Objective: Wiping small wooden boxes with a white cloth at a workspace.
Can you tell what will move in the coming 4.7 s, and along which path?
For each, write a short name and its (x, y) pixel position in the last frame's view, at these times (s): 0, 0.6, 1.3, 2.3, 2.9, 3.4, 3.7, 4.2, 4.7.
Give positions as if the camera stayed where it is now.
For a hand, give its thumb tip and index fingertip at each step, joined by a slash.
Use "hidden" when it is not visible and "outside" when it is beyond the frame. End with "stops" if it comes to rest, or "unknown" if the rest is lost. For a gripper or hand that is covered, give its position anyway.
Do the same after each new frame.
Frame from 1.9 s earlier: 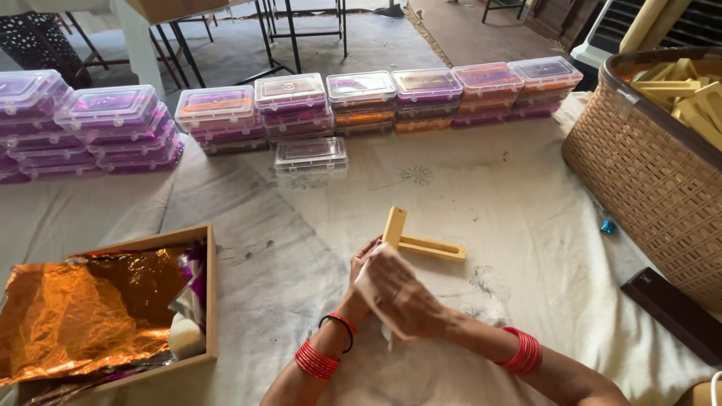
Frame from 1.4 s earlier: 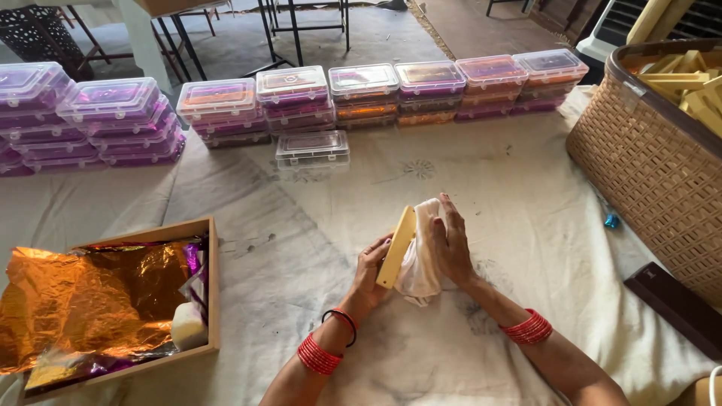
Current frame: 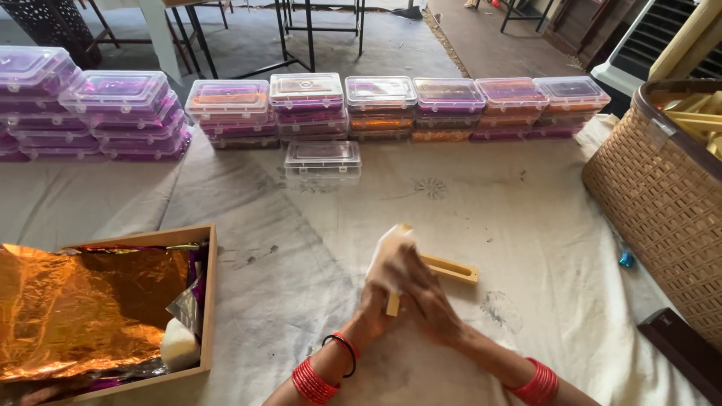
small slotted wooden box: (398, 273) (387, 263) (395, 280) (392, 263) (392, 279) (395, 258) (400, 269) (400, 256) (390, 257)
white cloth: (390, 256) (379, 269) (407, 230) (379, 264) (396, 242) (382, 267) (427, 241) (393, 267) (384, 273)
left hand: (395, 265)/(404, 265) (383, 261)/(386, 247) (391, 260)/(397, 251) (383, 261)/(393, 252) (389, 262)/(397, 253) (387, 259)/(397, 252) (391, 259)/(402, 251) (381, 257)/(401, 262) (363, 260)/(387, 256)
right hand: (404, 291)/(390, 264) (394, 299)/(380, 278) (411, 249)/(406, 225) (393, 286)/(382, 269) (400, 267)/(388, 259) (386, 296)/(374, 289) (439, 233)/(434, 213) (389, 299)/(378, 281) (391, 293)/(380, 275)

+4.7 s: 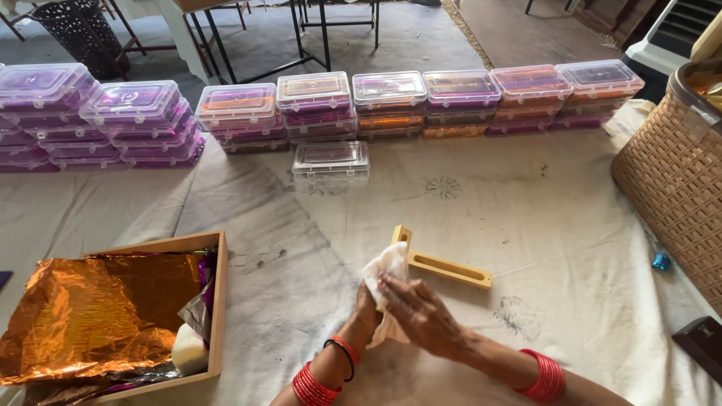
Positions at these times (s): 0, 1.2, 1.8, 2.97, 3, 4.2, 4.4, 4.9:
small slotted wooden box: (394, 265) (393, 284) (382, 273) (379, 270) (378, 269) (398, 293) (377, 264) (378, 264)
white cloth: (387, 282) (404, 237) (406, 276) (392, 264) (387, 267) (402, 247) (374, 286) (378, 280)
left hand: (366, 269)/(391, 264) (385, 268)/(397, 257) (367, 261)/(388, 264) (368, 266)/(380, 248) (368, 267)/(380, 247) (389, 273)/(394, 255) (367, 270)/(372, 246) (367, 263)/(375, 244)
right hand: (394, 303)/(382, 284) (405, 273)/(400, 250) (408, 277)/(401, 257) (410, 268)/(406, 261) (404, 277)/(399, 270) (417, 281)/(401, 260) (402, 324)/(367, 302) (400, 308)/(373, 287)

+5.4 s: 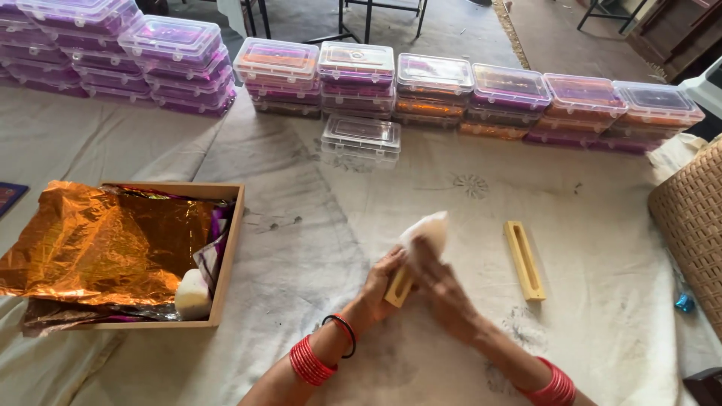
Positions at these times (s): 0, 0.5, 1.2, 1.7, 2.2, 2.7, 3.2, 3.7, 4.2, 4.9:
small slotted wooden box: (405, 274) (410, 278) (401, 248) (406, 277) (422, 278) (403, 259) (415, 276) (413, 279) (408, 277) (398, 248)
white cloth: (424, 238) (437, 230) (398, 272) (425, 238) (451, 226) (415, 248) (439, 226) (437, 223) (434, 229) (399, 272)
left hand: (402, 251)/(414, 243) (408, 259)/(422, 248) (388, 246)/(404, 237) (399, 255)/(411, 249) (414, 264)/(431, 262) (392, 245)/(408, 239) (412, 260)/(424, 253) (410, 262)/(419, 256) (405, 261)/(420, 258) (393, 250)/(414, 250)
right hand: (434, 287)/(402, 261) (430, 271)/(421, 240) (417, 296)/(398, 277) (435, 274)/(422, 246) (455, 244)/(462, 216) (425, 276)/(419, 244) (442, 264)/(430, 235) (442, 258)/(428, 237) (430, 263)/(422, 244) (398, 319)/(382, 293)

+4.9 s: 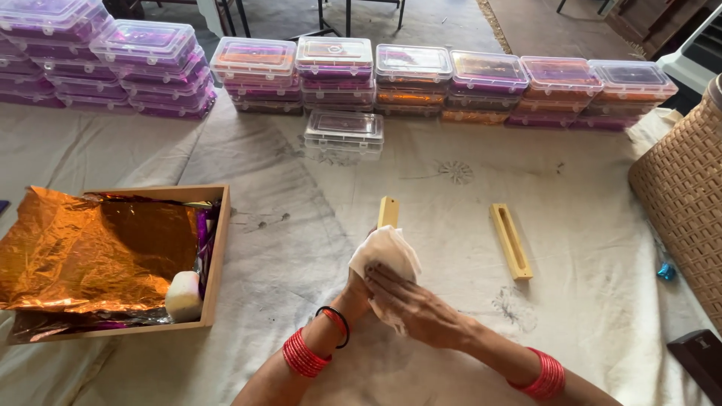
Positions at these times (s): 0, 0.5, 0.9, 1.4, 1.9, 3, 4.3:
small slotted wooden box: (384, 237) (382, 237) (392, 262) (393, 265) (392, 265) (338, 229) (338, 229)
white cloth: (385, 261) (382, 252) (409, 217) (421, 209) (422, 210) (440, 214) (404, 217)
left hand: (379, 239)/(400, 238) (371, 236)/(391, 236) (385, 241)/(399, 247) (388, 244)/(402, 247) (388, 245)/(402, 248) (421, 219)/(428, 201) (395, 202)/(418, 195)
right hand: (388, 307)/(369, 282) (391, 281)/(371, 264) (428, 241)/(407, 223) (433, 244)/(414, 218) (429, 242)/(415, 218) (437, 244)/(426, 223) (471, 211)/(485, 180)

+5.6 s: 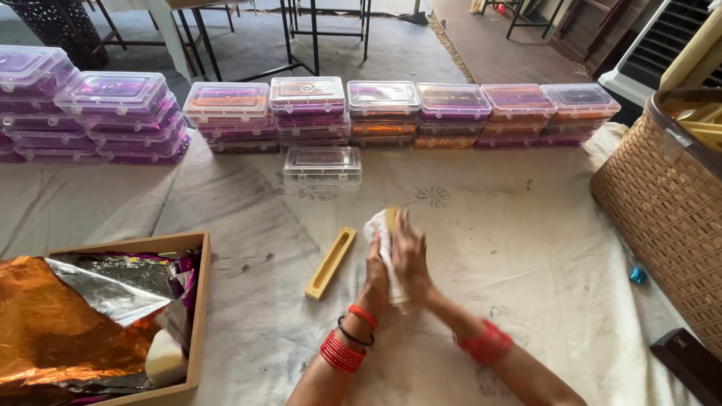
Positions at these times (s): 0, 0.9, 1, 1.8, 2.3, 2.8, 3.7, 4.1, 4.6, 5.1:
small slotted wooden box: (395, 246) (385, 246) (385, 250) (393, 271) (391, 235) (395, 223) (401, 272) (400, 209) (415, 215) (413, 253)
white cloth: (382, 248) (382, 249) (381, 250) (386, 242) (380, 252) (386, 258) (391, 242) (393, 252) (406, 252) (405, 251)
left hand: (375, 232)/(400, 226) (363, 232)/(392, 224) (362, 232)/(391, 224) (362, 228)/(391, 219) (370, 231)/(397, 223) (376, 234)/(400, 223) (367, 231)/(400, 224) (384, 230)/(408, 223) (399, 237)/(420, 231) (389, 235)/(414, 231)
right hand: (397, 239)/(404, 214) (387, 253)/(387, 231) (386, 263)/(384, 239) (401, 290)/(401, 256) (394, 251)/(399, 219) (396, 237)/(405, 206) (406, 293)/(396, 261) (402, 221)/(402, 193) (413, 234)/(413, 206) (416, 275)/(410, 245)

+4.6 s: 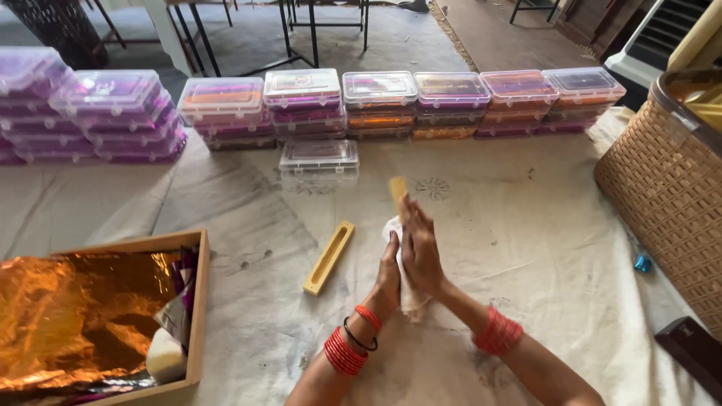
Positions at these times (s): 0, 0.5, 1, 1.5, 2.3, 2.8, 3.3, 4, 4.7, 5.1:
small slotted wooden box: (404, 211) (404, 248) (403, 262) (402, 264) (410, 244) (401, 237) (406, 269) (409, 267) (416, 260) (407, 277)
white cloth: (397, 248) (397, 247) (396, 244) (393, 239) (398, 249) (412, 246) (392, 240) (397, 239) (404, 248) (401, 242)
left hand: (390, 233)/(412, 227) (380, 232)/(406, 227) (373, 228)/(401, 227) (368, 227)/(397, 222) (384, 231)/(407, 227) (383, 234)/(407, 226) (368, 227)/(399, 224) (373, 226)/(405, 224) (388, 230)/(416, 226) (378, 232)/(407, 229)
right hand: (402, 230)/(401, 203) (406, 272)/(399, 242) (405, 295)/(396, 260) (407, 293)/(400, 259) (417, 259)/(419, 227) (413, 273)/(411, 241) (417, 312)/(415, 274) (424, 289)/(424, 251) (420, 259)/(423, 225) (408, 281)/(408, 244)

